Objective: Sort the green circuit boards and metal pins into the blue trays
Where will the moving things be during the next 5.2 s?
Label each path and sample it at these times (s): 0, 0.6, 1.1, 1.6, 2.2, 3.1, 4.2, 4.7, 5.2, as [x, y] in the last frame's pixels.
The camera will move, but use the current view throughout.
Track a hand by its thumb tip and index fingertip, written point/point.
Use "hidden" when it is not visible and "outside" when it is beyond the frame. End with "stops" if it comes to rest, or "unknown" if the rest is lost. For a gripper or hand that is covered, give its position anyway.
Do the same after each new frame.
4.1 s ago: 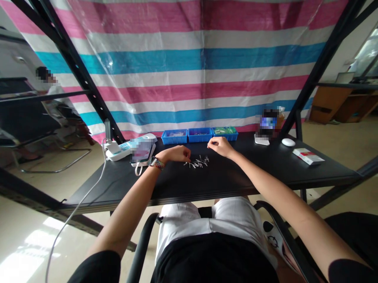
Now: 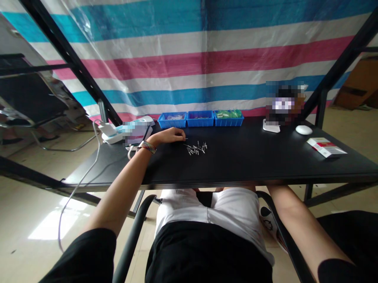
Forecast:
thin metal pin: [186, 139] [186, 136] [185, 134] [194, 125] [202, 130] [198, 130] [199, 129] [212, 111] hidden
left hand: [186, 141]/[183, 142] [185, 138]/[183, 140] [187, 130]/[183, 135] [194, 124]/[191, 129] [200, 131]/[201, 130] [196, 126]/[193, 136] [196, 130]/[192, 133] [188, 145]/[190, 142] [190, 140]/[187, 138]

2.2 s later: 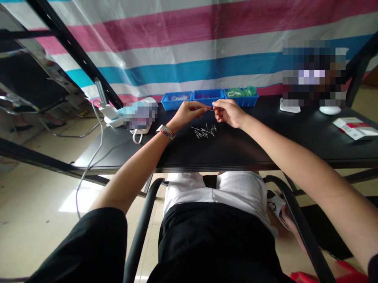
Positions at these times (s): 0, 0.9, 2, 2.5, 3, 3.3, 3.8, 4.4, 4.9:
thin metal pin: [211, 109] [206, 108] [207, 107] [222, 87] hidden hidden hidden hidden hidden
thin metal pin: hidden hidden hidden hidden [195, 118] [206, 106] [208, 107] [206, 104] [204, 107]
left hand: [209, 110]/[209, 109] [204, 103]/[200, 116] [204, 109]/[199, 112] [194, 127]/[196, 123] [197, 120]/[193, 119] [205, 106]/[203, 107] [206, 108]/[202, 104] [203, 103]/[200, 108] [204, 101]/[197, 113]
right hand: [209, 101]/[215, 107] [207, 110]/[212, 109] [208, 110]/[213, 109] [218, 87]/[216, 88] [218, 96]/[218, 98] [204, 104]/[207, 110] [208, 101]/[213, 109] [206, 105]/[212, 108] [205, 108]/[211, 108]

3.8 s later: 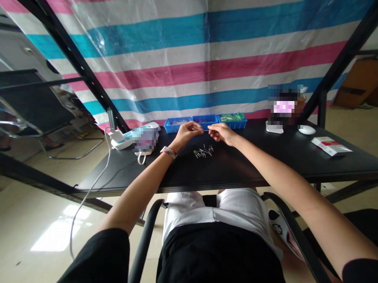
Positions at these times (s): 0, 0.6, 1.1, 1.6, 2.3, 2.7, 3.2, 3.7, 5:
thin metal pin: [206, 131] [204, 130] [203, 131] [205, 131] [211, 118] [208, 123] hidden hidden hidden
thin metal pin: hidden hidden hidden hidden hidden hidden [204, 138] [206, 134] [203, 130]
left hand: [204, 132]/[200, 129] [202, 129]/[199, 133] [202, 127]/[197, 137] [204, 131]/[198, 134] [205, 138]/[196, 143] [207, 146]/[202, 146] [204, 140]/[204, 141] [207, 136]/[202, 134] [201, 131]/[197, 132]
right hand: [205, 127]/[210, 133] [204, 130]/[209, 132] [203, 133]/[208, 132] [206, 130]/[210, 129] [214, 121]/[213, 121] [214, 124]/[210, 125] [207, 132]/[208, 137] [203, 132]/[207, 138] [206, 129]/[207, 129]

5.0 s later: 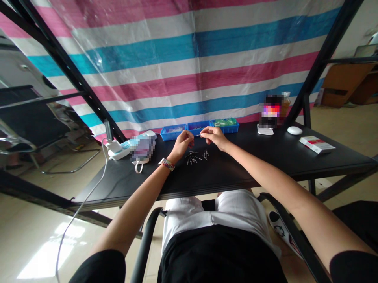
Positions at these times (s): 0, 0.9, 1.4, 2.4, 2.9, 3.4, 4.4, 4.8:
thin metal pin: [197, 136] [202, 124] hidden hidden hidden hidden hidden hidden
thin metal pin: hidden hidden hidden [195, 138] [194, 136] [196, 136] [205, 127] hidden
left hand: [195, 137]/[191, 138] [195, 150]/[197, 150] [196, 149]/[197, 149] [194, 136]/[190, 138] [193, 135]/[189, 142] [193, 137]/[190, 138] [192, 153]/[192, 152] [194, 147]/[194, 146]
right hand: [200, 135]/[201, 134] [209, 126]/[206, 125] [206, 134]/[202, 137] [198, 139]/[198, 140] [198, 139]/[198, 138] [199, 136]/[200, 135] [212, 127]/[207, 127] [203, 136]/[203, 140]

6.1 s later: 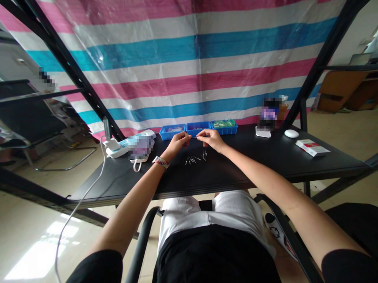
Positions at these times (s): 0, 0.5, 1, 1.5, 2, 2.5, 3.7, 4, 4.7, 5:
thin metal pin: [194, 137] [196, 137] [199, 130] hidden hidden hidden hidden hidden hidden hidden
thin metal pin: hidden hidden hidden hidden [207, 151] [196, 140] stops
left hand: [193, 137]/[188, 141] [194, 139]/[191, 139] [195, 143]/[191, 141] [198, 148]/[194, 147] [196, 147]/[195, 146] [195, 138]/[192, 144] [195, 139]/[191, 141] [194, 136]/[191, 144] [195, 140]/[190, 142] [195, 140]/[190, 141]
right hand: [196, 138]/[198, 138] [199, 136]/[200, 135] [202, 132]/[202, 132] [202, 147]/[206, 146] [210, 153]/[209, 149] [201, 143]/[200, 141] [198, 137]/[201, 138] stops

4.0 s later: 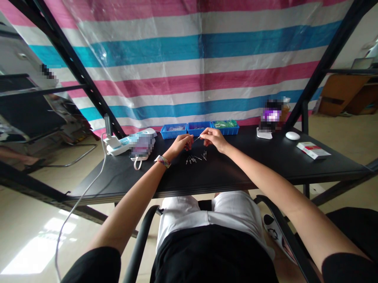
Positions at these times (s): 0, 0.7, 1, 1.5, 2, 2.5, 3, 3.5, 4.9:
thin metal pin: hidden hidden hidden [205, 154] [206, 153] [205, 153] [197, 142] [199, 138] [196, 138]
right hand: [200, 136]/[202, 136] [200, 137]/[202, 137] [199, 138]/[202, 137] [207, 133]/[205, 134] [208, 154]/[205, 153] [210, 153]/[209, 151] [199, 144]/[201, 142] [199, 135]/[205, 140] [197, 141]/[199, 139]

